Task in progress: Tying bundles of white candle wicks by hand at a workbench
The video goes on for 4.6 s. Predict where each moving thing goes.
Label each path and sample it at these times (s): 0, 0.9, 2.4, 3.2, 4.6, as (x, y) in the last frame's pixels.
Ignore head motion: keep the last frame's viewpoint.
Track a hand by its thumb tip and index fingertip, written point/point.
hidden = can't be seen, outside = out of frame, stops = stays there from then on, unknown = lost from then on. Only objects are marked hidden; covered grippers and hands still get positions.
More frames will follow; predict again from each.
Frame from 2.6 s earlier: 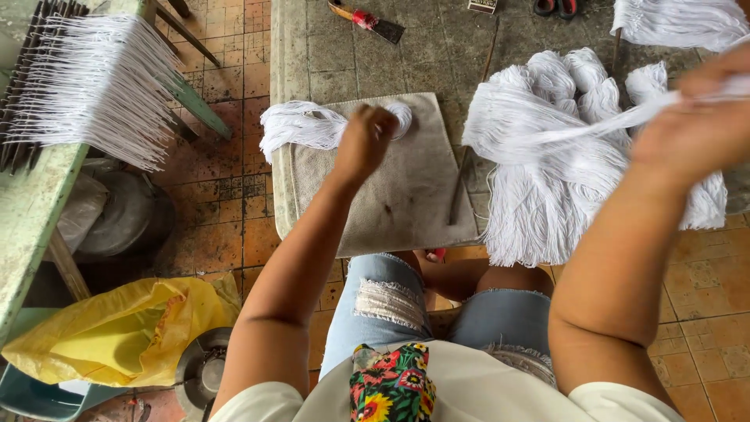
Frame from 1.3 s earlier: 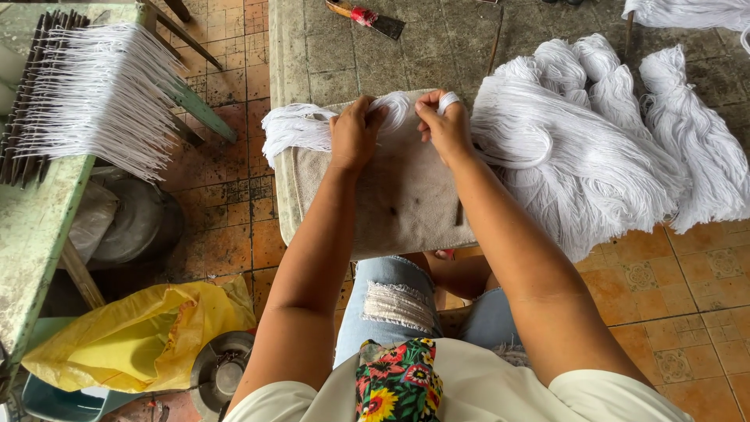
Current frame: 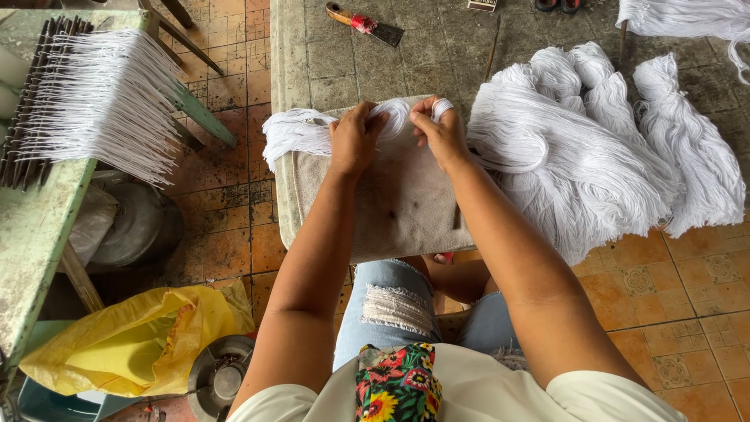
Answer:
looped bunch of white wicks: (442, 109) (439, 110) (504, 100) (488, 141) (529, 176)
single white wick: hidden hidden (460, 137) (444, 152) (419, 165)
left hand: (387, 117)/(379, 113) (388, 117)/(381, 113) (456, 141)/(469, 137) (429, 158)/(436, 166) (347, 179)/(345, 179)
right hand: (413, 113)/(412, 114) (409, 114)/(411, 116) (462, 115)/(465, 114) (469, 137)/(464, 140) (546, 127)/(549, 132)

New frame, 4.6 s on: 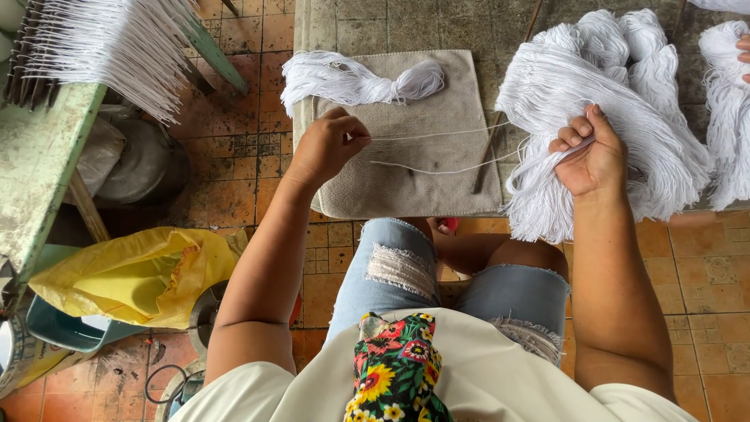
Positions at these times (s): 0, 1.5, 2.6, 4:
looped bunch of white wicks: (560, 158) (508, 150) (487, 146) (440, 177)
single white wick: (445, 134) (423, 171) (445, 135) hidden
left hand: (367, 140)/(365, 140) (426, 127)/(432, 108) (437, 134)/(436, 130) (442, 141)/(445, 136)
right hand: (589, 106)/(590, 112) (453, 141)/(475, 111) (450, 143)/(449, 143) (407, 197)/(406, 182)

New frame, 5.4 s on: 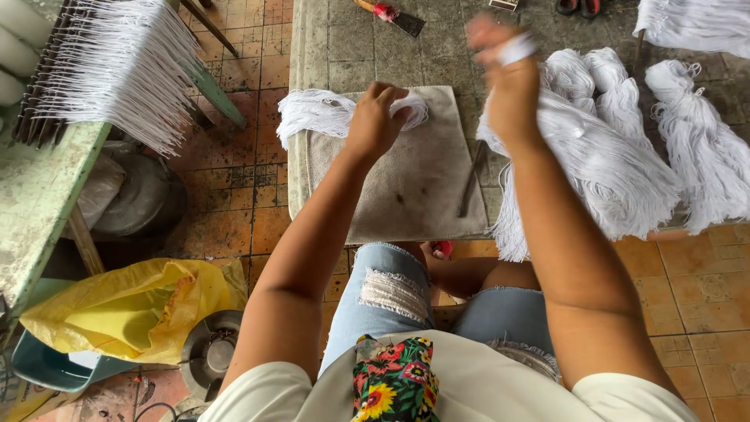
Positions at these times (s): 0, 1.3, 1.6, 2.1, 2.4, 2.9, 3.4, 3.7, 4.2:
looped bunch of white wicks: (516, 50) (451, 107) (450, 107) (446, 113) (445, 112) (456, 111) (656, 110) (503, 126) (546, 127)
single white wick: hidden (414, 112) (415, 109) (414, 114) (413, 113) (424, 102) (430, 122) (434, 135) (440, 156)
left hand: (406, 115)/(403, 96) (391, 105)/(392, 98) (403, 113)/(399, 102) (412, 122)/(406, 119) (413, 126)/(410, 121) (406, 107)/(408, 105) (391, 94)/(404, 104) (471, 123)/(487, 89) (384, 164)/(382, 165)
right hand: (488, 60)/(482, 60) (425, 111)/(425, 113) (423, 110)/(424, 114) (414, 114)/(415, 114) (413, 114)/(414, 113) (446, 93)/(444, 94) (665, 48)/(671, 41) (480, 146)/(479, 145) (520, 133)/(519, 134)

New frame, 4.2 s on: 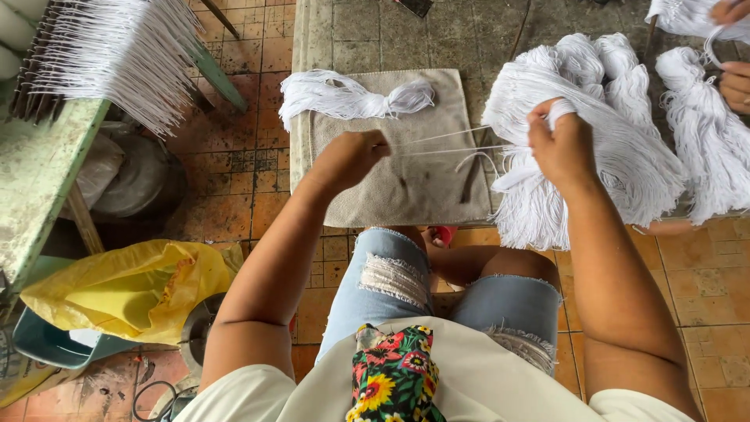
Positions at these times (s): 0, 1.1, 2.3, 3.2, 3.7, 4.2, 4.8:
looped bunch of white wicks: (560, 115) (554, 161) (492, 151) (464, 148) (471, 149) (465, 155) (467, 137)
single white wick: (448, 143) (427, 150) (428, 173) (427, 140) (430, 146) (444, 143) hidden
left hand: (389, 150)/(387, 152) (350, 148)/(348, 151) (431, 147)/(439, 127) (420, 142)/(417, 140) (427, 153)/(426, 156) (429, 150)/(427, 147) (444, 166)/(451, 167)
right hand: (533, 121)/(531, 122) (560, 116)/(567, 122) (444, 149)/(469, 110) (433, 150)/(434, 149) (434, 147)/(435, 148) (467, 131)/(461, 142) (431, 152)/(446, 82)

